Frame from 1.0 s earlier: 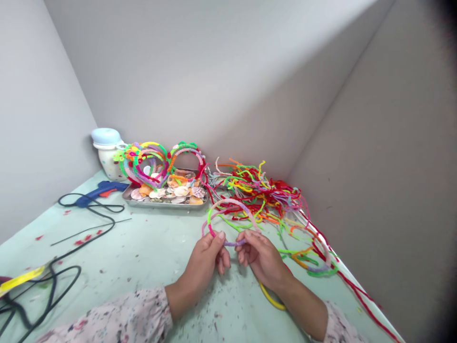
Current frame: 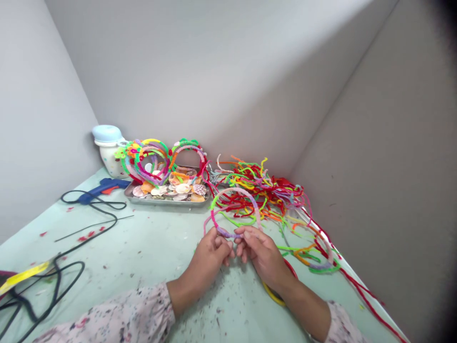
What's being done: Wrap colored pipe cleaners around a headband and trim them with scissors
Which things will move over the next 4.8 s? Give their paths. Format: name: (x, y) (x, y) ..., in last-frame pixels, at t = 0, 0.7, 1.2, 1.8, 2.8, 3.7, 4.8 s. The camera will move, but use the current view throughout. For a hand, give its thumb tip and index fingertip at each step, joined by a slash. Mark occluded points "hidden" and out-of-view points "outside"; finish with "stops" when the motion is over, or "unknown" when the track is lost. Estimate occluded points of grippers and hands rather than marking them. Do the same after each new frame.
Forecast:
multicolored wrapped headband: (235, 213) (233, 216) (229, 232) (227, 227) (234, 213) (231, 219) (233, 221)
left hand: (234, 243)/(232, 241) (235, 239)/(234, 248) (230, 244)/(231, 255) (229, 242)/(229, 248) (231, 241)/(231, 246) (231, 241)/(231, 250) (237, 236)/(234, 251)
right hand: (244, 232)/(235, 233) (238, 240)/(229, 234) (235, 243)/(223, 241) (234, 243)/(223, 241) (236, 240)/(225, 232) (234, 243)/(224, 231) (237, 235)/(227, 235)

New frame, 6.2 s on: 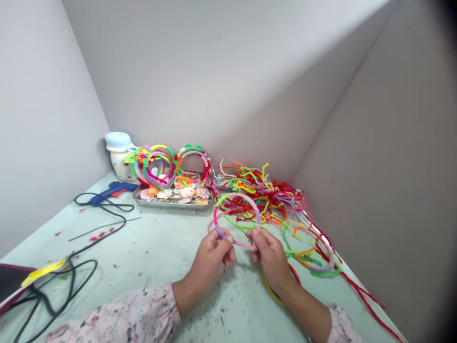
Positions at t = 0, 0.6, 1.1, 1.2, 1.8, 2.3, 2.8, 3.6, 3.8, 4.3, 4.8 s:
multicolored wrapped headband: (237, 220) (239, 210) (243, 212) (246, 214) (251, 222) (268, 221) (252, 223) (243, 236) (226, 257) (229, 265) (229, 265)
purple and green pipe cleaner bunch: hidden (205, 254) (205, 254) (205, 254) (205, 254) (205, 254) (205, 254) (215, 208) (220, 201) (249, 244) (256, 252)
left hand: (234, 234)/(232, 241) (219, 211)/(221, 221) unknown
right hand: (253, 228)/(247, 239) (245, 231)/(244, 242) (241, 239)/(240, 242) (244, 240)/(243, 240) (243, 244)/(238, 241) (249, 237)/(245, 250) (246, 248)/(244, 263) (247, 260)/(246, 274) (232, 276)/(234, 298) (257, 248)/(257, 261) (257, 243)/(257, 261)

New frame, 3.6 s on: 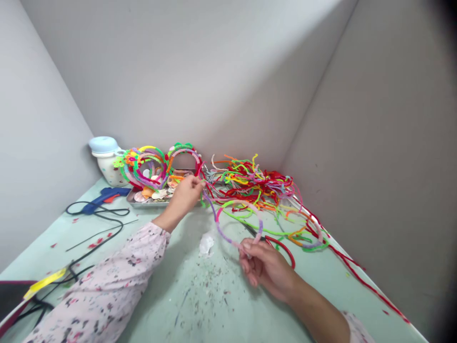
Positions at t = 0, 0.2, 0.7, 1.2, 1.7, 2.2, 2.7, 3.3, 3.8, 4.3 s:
multicolored wrapped headband: (239, 225) (224, 246) (228, 253) stops
purple and green pipe cleaner bunch: (209, 202) (212, 194) (241, 229) (249, 236) (251, 241) (249, 245) (242, 237) (229, 236) stops
left hand: (206, 186)/(203, 190) (207, 178)/(204, 179) (238, 204)/(234, 204) (248, 216)/(244, 218) (258, 227)/(256, 230) (252, 224)/(255, 230) (246, 215)/(249, 221) (240, 214)/(238, 220) (246, 224)/(240, 225) (244, 223)/(239, 225)
right hand: (243, 246)/(243, 258) (231, 262)/(234, 281) (251, 234)/(253, 246) (251, 229)/(253, 245) (247, 237)/(251, 252) (245, 240)/(247, 254) (238, 247)/(248, 263) (291, 210)/(293, 215) (291, 215)/(293, 217) unknown

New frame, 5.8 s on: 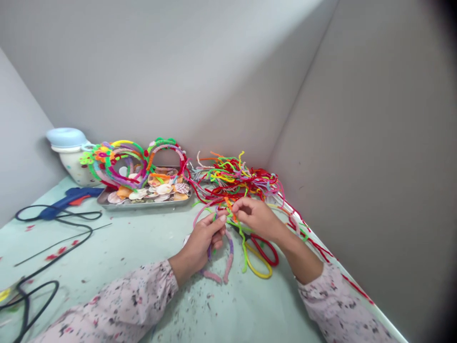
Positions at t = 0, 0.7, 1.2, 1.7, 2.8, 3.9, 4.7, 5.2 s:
short orange pipe cleaner: (230, 209) (220, 226) (224, 227) (225, 226) (223, 219) (220, 220) (222, 218) (220, 215)
lime green pipe cleaner: (243, 247) (245, 257) (281, 247) hidden (255, 211) (227, 230) (224, 233) (218, 232)
left hand: (227, 217)/(228, 215) (224, 214)/(223, 223) (229, 220)/(225, 226) (227, 225)/(230, 217) (226, 221)/(223, 224) (230, 225)/(225, 227) (227, 227)/(227, 231) (226, 220)/(225, 225)
right hand: (239, 212)/(234, 212) (229, 231)/(224, 225) (248, 224)/(242, 219) (266, 200)/(265, 198) (267, 216)/(265, 211) (228, 219)/(227, 221) (255, 199)/(252, 191) (288, 230)/(283, 226)

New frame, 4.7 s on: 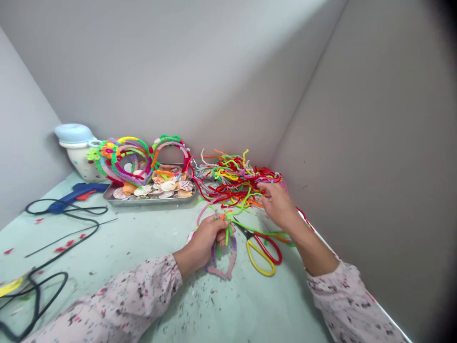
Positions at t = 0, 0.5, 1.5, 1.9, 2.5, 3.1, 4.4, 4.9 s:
short orange pipe cleaner: hidden (285, 229) (242, 216) (232, 215) (231, 219) (231, 221) stops
left hand: (231, 224)/(231, 228) (230, 218)/(229, 222) (237, 223)/(234, 220) (236, 220)/(232, 223) (236, 220)/(231, 228) (233, 219)/(229, 224) (233, 227)/(234, 219) (232, 229)/(233, 224)
right hand: (259, 198)/(255, 190) (292, 229)/(286, 225) (245, 213)/(246, 213) (239, 216)/(234, 210) (237, 223)/(235, 224) (262, 201)/(259, 185) unknown

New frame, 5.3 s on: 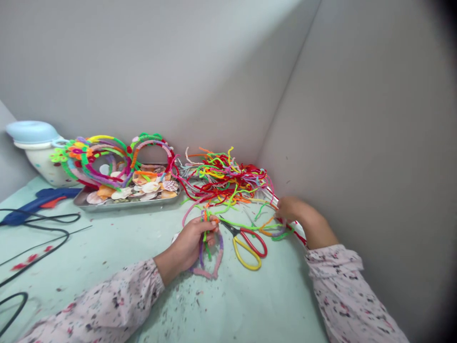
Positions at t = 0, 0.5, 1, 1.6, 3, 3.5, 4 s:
right hand: (281, 214)/(281, 214) (272, 191)/(267, 187) (264, 197)/(259, 196) (251, 188)/(245, 184) (246, 191)/(247, 193) (246, 181)/(246, 185) (236, 177)/(237, 174)

